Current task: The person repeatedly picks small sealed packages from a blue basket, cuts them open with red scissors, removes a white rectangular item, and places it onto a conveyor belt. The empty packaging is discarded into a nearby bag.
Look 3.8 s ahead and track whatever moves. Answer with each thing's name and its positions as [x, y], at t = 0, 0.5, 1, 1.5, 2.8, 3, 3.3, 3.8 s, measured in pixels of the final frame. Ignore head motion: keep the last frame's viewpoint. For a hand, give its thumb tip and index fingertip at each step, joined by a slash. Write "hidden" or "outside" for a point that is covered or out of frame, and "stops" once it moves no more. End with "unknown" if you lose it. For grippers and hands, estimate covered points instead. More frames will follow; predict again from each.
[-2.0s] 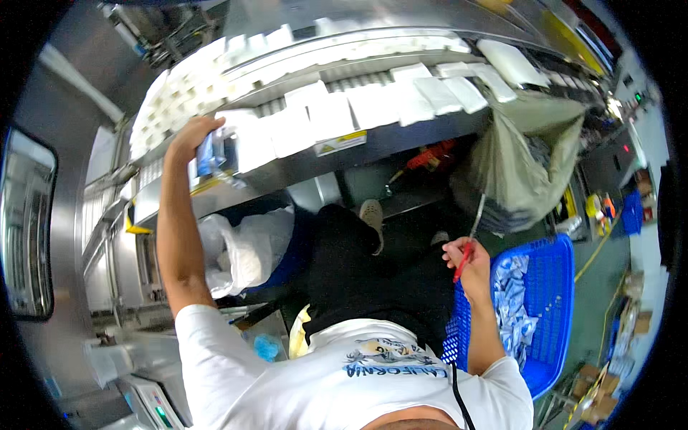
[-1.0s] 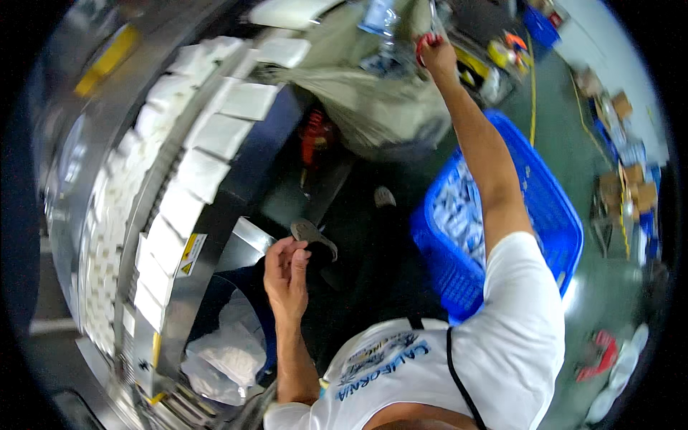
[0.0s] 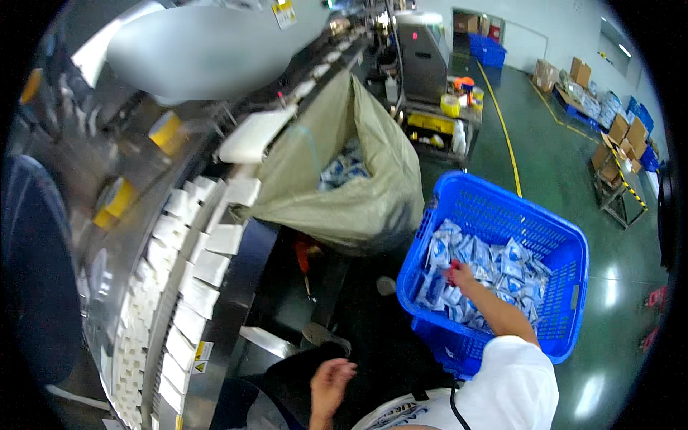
red-handled scissors: [453, 271] [393, 331] [371, 368] [352, 375] [334, 378] [313, 366] [284, 380] [297, 328]
blue and white plastic packet: hidden [337, 331] [260, 369] [255, 376] [265, 394] [269, 399] [278, 399] [282, 402]
white folded wipe: hidden hidden hidden hidden [261, 386] [274, 393] [272, 389] [283, 363]
left hand: [350, 366]/[350, 359] [354, 342]/[349, 329] [275, 381]/[271, 372] [265, 387]/[264, 375] [228, 388]/[235, 383] [242, 388]/[249, 383] [250, 387]/[252, 382] [273, 375]/[240, 359]
right hand: [450, 264]/[455, 266] [370, 347]/[381, 339] [369, 385]/[373, 377] [354, 391]/[370, 382] [334, 392]/[332, 383] [314, 395]/[293, 364] [285, 385]/[274, 375] [284, 344]/[290, 337]

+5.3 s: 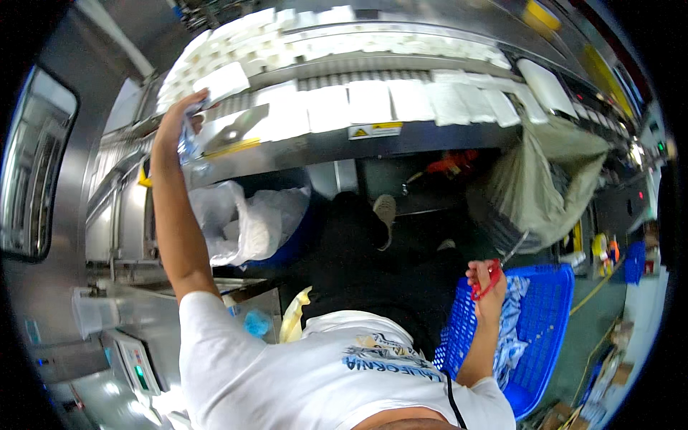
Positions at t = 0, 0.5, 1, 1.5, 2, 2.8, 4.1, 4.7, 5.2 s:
red-handled scissors: [496, 270] [497, 273] [496, 269] [572, 205] [536, 295] [517, 313] [448, 282] [438, 260] [442, 270]
blue and white plastic packet: [190, 140] [207, 124] [296, 161] [566, 179] hidden hidden hidden hidden hidden
white folded wipe: [221, 83] [243, 88] hidden hidden hidden hidden hidden hidden hidden
blue and white plastic packet: hidden hidden hidden hidden hidden [508, 302] [400, 202] [411, 249] [416, 256]
left hand: [203, 91]/[209, 95] [230, 91]/[227, 103] [322, 109]/[322, 103] [477, 204]/[477, 182] [389, 232]/[387, 227] [443, 290]/[445, 291] [411, 220]/[404, 199] [402, 240]/[396, 212] [419, 214]/[419, 217]
right hand: [481, 263]/[480, 265] [482, 269]/[480, 271] [478, 271]/[478, 268] [558, 189]/[557, 189] [532, 288]/[529, 293] [508, 307]/[509, 305] [438, 297]/[444, 293] [445, 269]/[448, 260] [441, 269]/[449, 267]

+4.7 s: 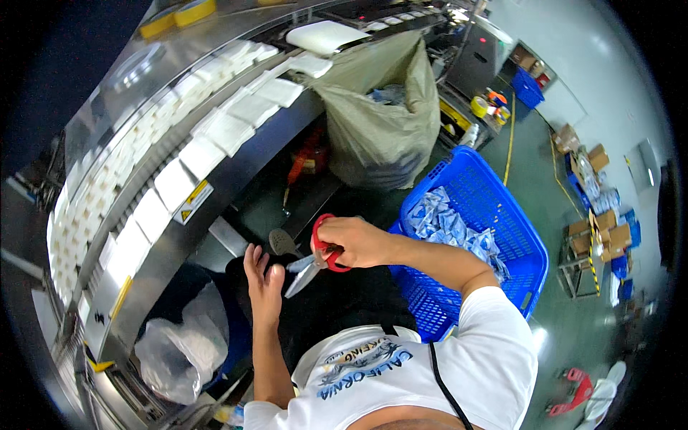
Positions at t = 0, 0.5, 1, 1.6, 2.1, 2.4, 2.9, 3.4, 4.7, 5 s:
red-handled scissors: [318, 257] [325, 263] [330, 228] [373, 165] [352, 184] [359, 197] [374, 175] [405, 175] [369, 216] [336, 266]
blue and white plastic packet: [298, 264] [299, 269] [271, 262] [272, 266] [289, 280] [287, 294] [293, 290] [320, 289] [318, 291] [318, 282]
white folded wipe: hidden hidden [281, 253] [311, 193] [316, 220] [315, 216] [316, 205] [348, 198] [310, 198] [293, 193]
left hand: [282, 265]/[263, 248] [275, 236]/[279, 237] [249, 238]/[253, 241] [235, 238]/[240, 239] [306, 233]/[300, 214] [309, 237]/[297, 211] [304, 229]/[305, 217] [339, 221]/[332, 201] [297, 219]/[299, 212] [288, 218]/[286, 211]
right hand: [331, 258]/[325, 249] [325, 262]/[327, 256] [316, 265]/[311, 224] [333, 188]/[346, 182] [334, 194]/[333, 195] [333, 209]/[341, 189] [341, 198]/[349, 188] [377, 190]/[380, 185] [346, 252]/[344, 227] [321, 292]/[322, 272]

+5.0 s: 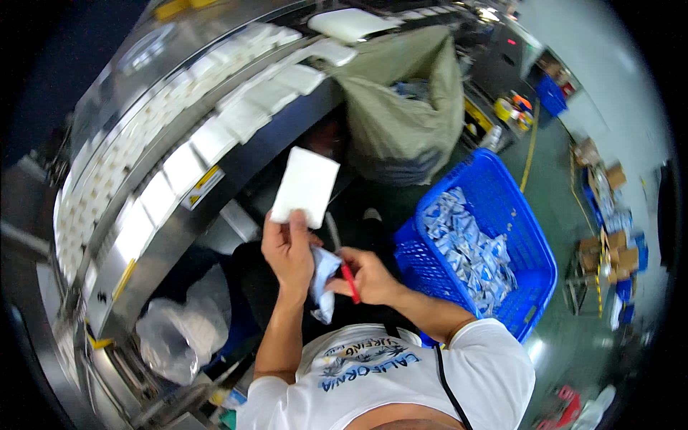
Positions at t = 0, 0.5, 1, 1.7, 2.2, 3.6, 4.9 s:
red-handled scissors: [344, 264] [455, 64] [459, 141] [458, 236] [453, 278] [351, 209] [343, 246]
white folded wipe: [305, 187] [151, 203] [138, 190] hidden hidden hidden hidden
blue and white plastic packet: hidden hidden hidden hidden hidden [279, 212] [319, 252]
left hand: [298, 213]/[297, 204] [139, 226]/[151, 231] [127, 190]/[127, 204] [215, 226]/[211, 227] [289, 237]/[283, 231] [300, 237]/[286, 217] [292, 251]/[275, 229]
right hand: [327, 290]/[329, 269] [444, 66]/[451, 76] [451, 129]/[448, 133] [448, 273]/[450, 272] [454, 284]/[454, 277] [326, 230]/[331, 227] [357, 250]/[352, 241]

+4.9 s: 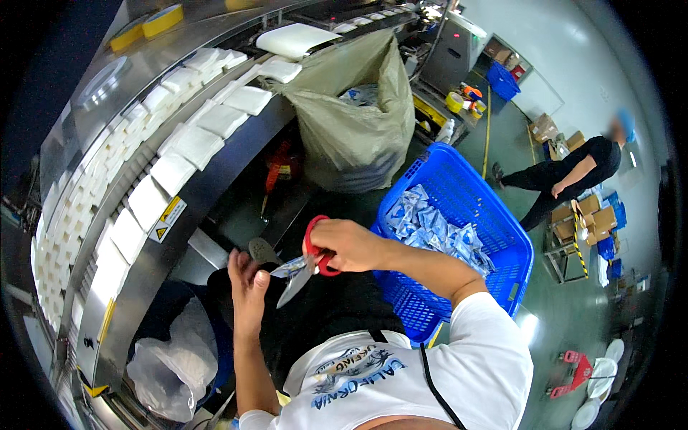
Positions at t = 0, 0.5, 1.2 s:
red-handled scissors: [310, 258] [331, 269] [301, 249]
blue and white plastic packet: [288, 268] [270, 251] [290, 263]
left hand: [261, 271]/[243, 252] [230, 229]/[237, 231] [265, 235]/[263, 237]
right hand: [324, 260]/[318, 252] [319, 274]/[317, 268] [311, 249]/[297, 232]

